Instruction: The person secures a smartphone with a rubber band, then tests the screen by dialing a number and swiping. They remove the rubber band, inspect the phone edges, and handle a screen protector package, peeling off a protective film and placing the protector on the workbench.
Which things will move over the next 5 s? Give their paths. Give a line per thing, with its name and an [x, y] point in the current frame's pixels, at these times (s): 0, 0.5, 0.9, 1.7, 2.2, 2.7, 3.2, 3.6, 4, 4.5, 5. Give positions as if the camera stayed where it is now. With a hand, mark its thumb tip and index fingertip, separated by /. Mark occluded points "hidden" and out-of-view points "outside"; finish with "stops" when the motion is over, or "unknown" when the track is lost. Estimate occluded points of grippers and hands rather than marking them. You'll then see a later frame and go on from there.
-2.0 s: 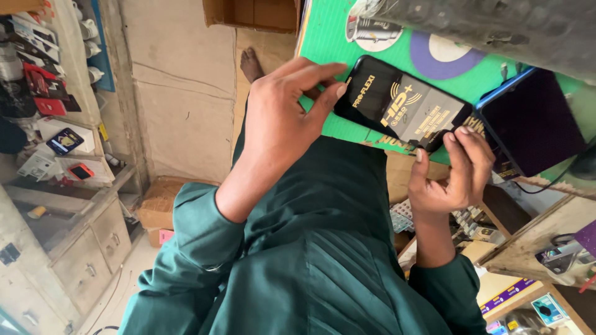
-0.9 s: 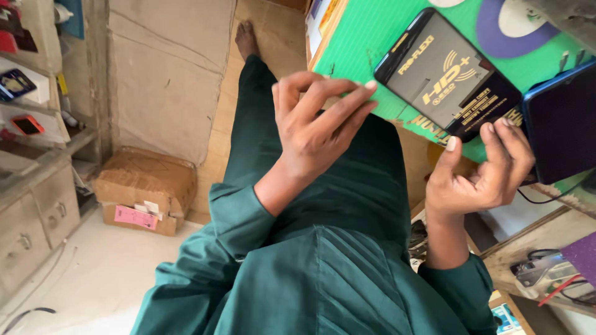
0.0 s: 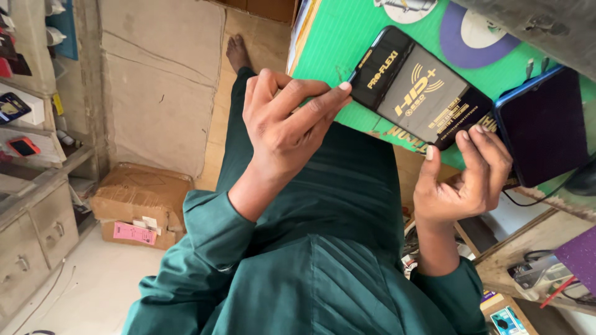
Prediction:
black screen protector with gold lettering: [419, 88] [419, 90] [419, 90] [421, 86] [424, 90] [427, 88] [421, 83] [421, 87] [412, 94] [406, 94] [397, 97]
left hand: [345, 96]/[347, 84] [345, 98]/[347, 84] [342, 98]/[346, 84] [344, 98]/[349, 79] [338, 107]/[337, 92] [376, 167]/[370, 164] [352, 104]/[350, 78] [352, 98]/[350, 74] [347, 104]/[344, 85] [339, 106]/[338, 86] [338, 85]/[337, 71]
right hand: [435, 143]/[460, 131] [434, 143]/[460, 130] [435, 144]/[461, 133] [428, 140]/[465, 131] [427, 139]/[466, 129] [428, 139]/[466, 127] [426, 137]/[466, 127] [422, 140]/[460, 130] [430, 147]/[470, 132] stops

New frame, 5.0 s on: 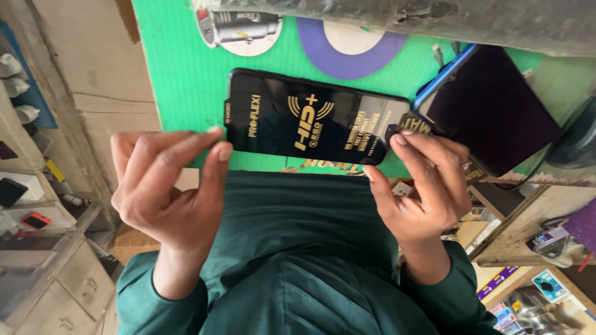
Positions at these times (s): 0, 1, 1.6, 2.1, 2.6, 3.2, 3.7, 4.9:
black screen protector with gold lettering: [315, 117] [320, 113] [321, 112] [320, 112] [316, 114] [318, 111] [318, 107] [328, 89]
left hand: [228, 136]/[214, 126] [229, 107]/[217, 98] [228, 105]/[215, 96] [226, 108]/[211, 94] [232, 108]/[218, 94] [231, 109]/[217, 103] [224, 113]/[216, 102] [226, 80]/[219, 74]
right hand: [368, 158]/[398, 136] [366, 155]/[401, 130] [371, 154]/[404, 127] [369, 155]/[404, 131] [369, 156]/[403, 130] [368, 154]/[402, 128] [366, 150]/[402, 124] [388, 143]/[422, 108]

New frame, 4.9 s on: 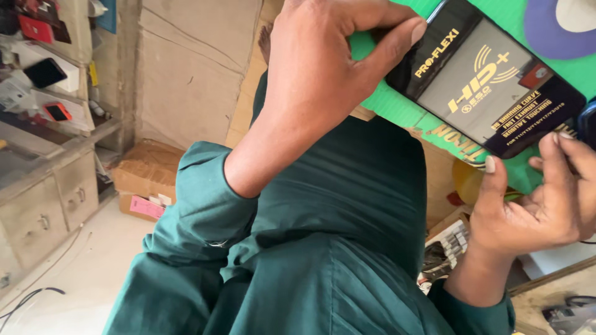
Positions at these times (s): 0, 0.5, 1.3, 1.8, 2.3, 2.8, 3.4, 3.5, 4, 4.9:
black screen protector with gold lettering: [484, 80] [487, 80] [484, 94] [475, 105] [460, 111] [447, 101] [453, 94] [455, 90] [476, 89] outside
left hand: [420, 24]/[416, 15] [375, 158]/[367, 156] [393, 186]/[392, 179] [380, 156]/[376, 148] [369, 44]/[376, 15] [381, 20]/[371, 10] [379, 21]/[372, 10] [379, 21]/[377, 7] [392, 38]/[393, 16] [533, 301]/[538, 265]
right hand: [491, 162]/[546, 139] [492, 163]/[546, 141] [493, 165]/[550, 144] [492, 165]/[549, 145] [514, 172]/[545, 148] [517, 170]/[535, 149] [532, 164]/[542, 143] [535, 162]/[542, 143] [515, 160]/[539, 139] outside

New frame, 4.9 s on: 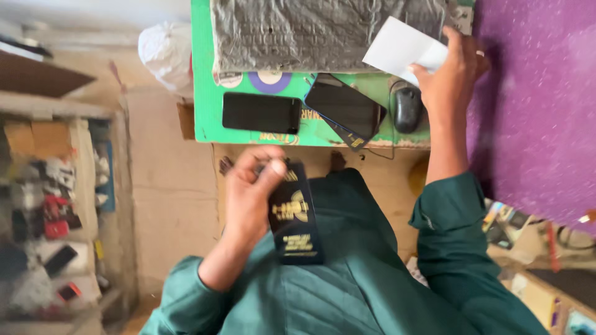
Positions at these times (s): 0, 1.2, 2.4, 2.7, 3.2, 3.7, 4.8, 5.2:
black screen protector with gold lettering: [293, 212] [320, 156] [346, 97] [332, 112] hidden hidden hidden hidden
white paper sleeve: [404, 52] [249, 202] [296, 183] [296, 186] [292, 185] [307, 132] [349, 163] [443, 289]
left hand: [281, 164]/[279, 152] [246, 199]/[252, 195] [286, 185]/[276, 174] [281, 180]/[280, 167] [277, 161]/[282, 157] [274, 158]/[283, 153] outside [397, 271]/[403, 261]
right hand: [414, 69]/[443, 33] [311, 171]/[369, 111] [343, 113]/[442, 52] [335, 120]/[401, 51] [296, 159]/[301, 123] [331, 109]/[342, 88] [389, 155]/[387, 144] [463, 258]/[457, 244]

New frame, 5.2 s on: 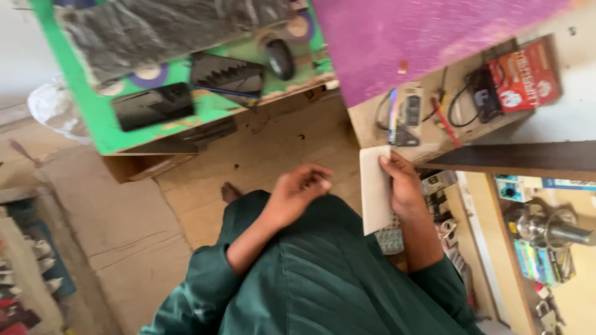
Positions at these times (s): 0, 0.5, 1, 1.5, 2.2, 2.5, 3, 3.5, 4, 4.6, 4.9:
white paper sleeve: [376, 189] [451, 173] [479, 156] [484, 85] [367, 172] [326, 204] [273, 213] [293, 159] [389, 161] [499, 310] [459, 245]
printed screen protector box: [406, 115] [406, 115] [413, 122] [435, 194] [372, 270] [342, 298] [319, 300] [334, 275] [372, 279] [392, 298] [386, 303]
left hand: [326, 183]/[330, 176] [411, 116]/[398, 80] [423, 96]/[410, 88] [421, 153]/[420, 152] [334, 250]/[334, 219] [298, 278]/[311, 247] [267, 288]/[278, 255] [298, 261]/[293, 249] [399, 289]/[336, 273] [424, 305]/[376, 306] [414, 310]/[362, 309]
right hand: [382, 159]/[375, 152] [463, 150]/[455, 144] [497, 133]/[488, 128] [535, 63]/[526, 49] [395, 148]/[397, 114] [345, 186]/[346, 143] [272, 197]/[278, 167] [317, 137]/[318, 104] [456, 143]/[457, 122] [515, 317]/[484, 285] [498, 238]/[474, 212]

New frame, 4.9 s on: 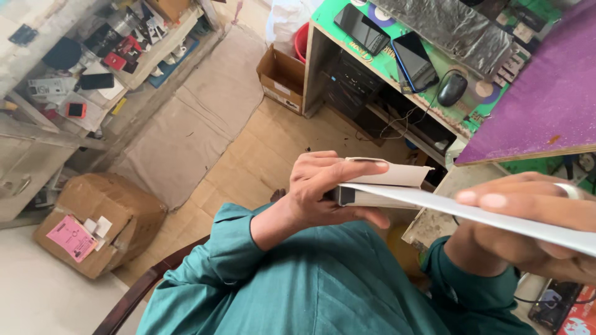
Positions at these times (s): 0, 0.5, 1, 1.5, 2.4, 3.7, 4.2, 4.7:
white paper sleeve: [470, 212] [399, 137] [388, 132] [349, 151] hidden hidden hidden hidden
printed screen protector box: [380, 194] [366, 201] [360, 198] [339, 188] [291, 172] [367, 239] [412, 245] [443, 251]
left hand: [384, 227]/[376, 161] [366, 172]/[364, 144] [364, 165]/[361, 148] [329, 135]/[343, 133] [275, 127]/[285, 122] [386, 209]/[394, 197] [413, 239]/[411, 223] [400, 249]/[402, 245]
right hand: [510, 219]/[509, 197] [414, 145]/[458, 121] [395, 129]/[418, 101] [345, 160]/[352, 147] [313, 124]/[313, 111] [385, 234]/[404, 219] [411, 270]/[418, 258] [431, 275]/[450, 282]

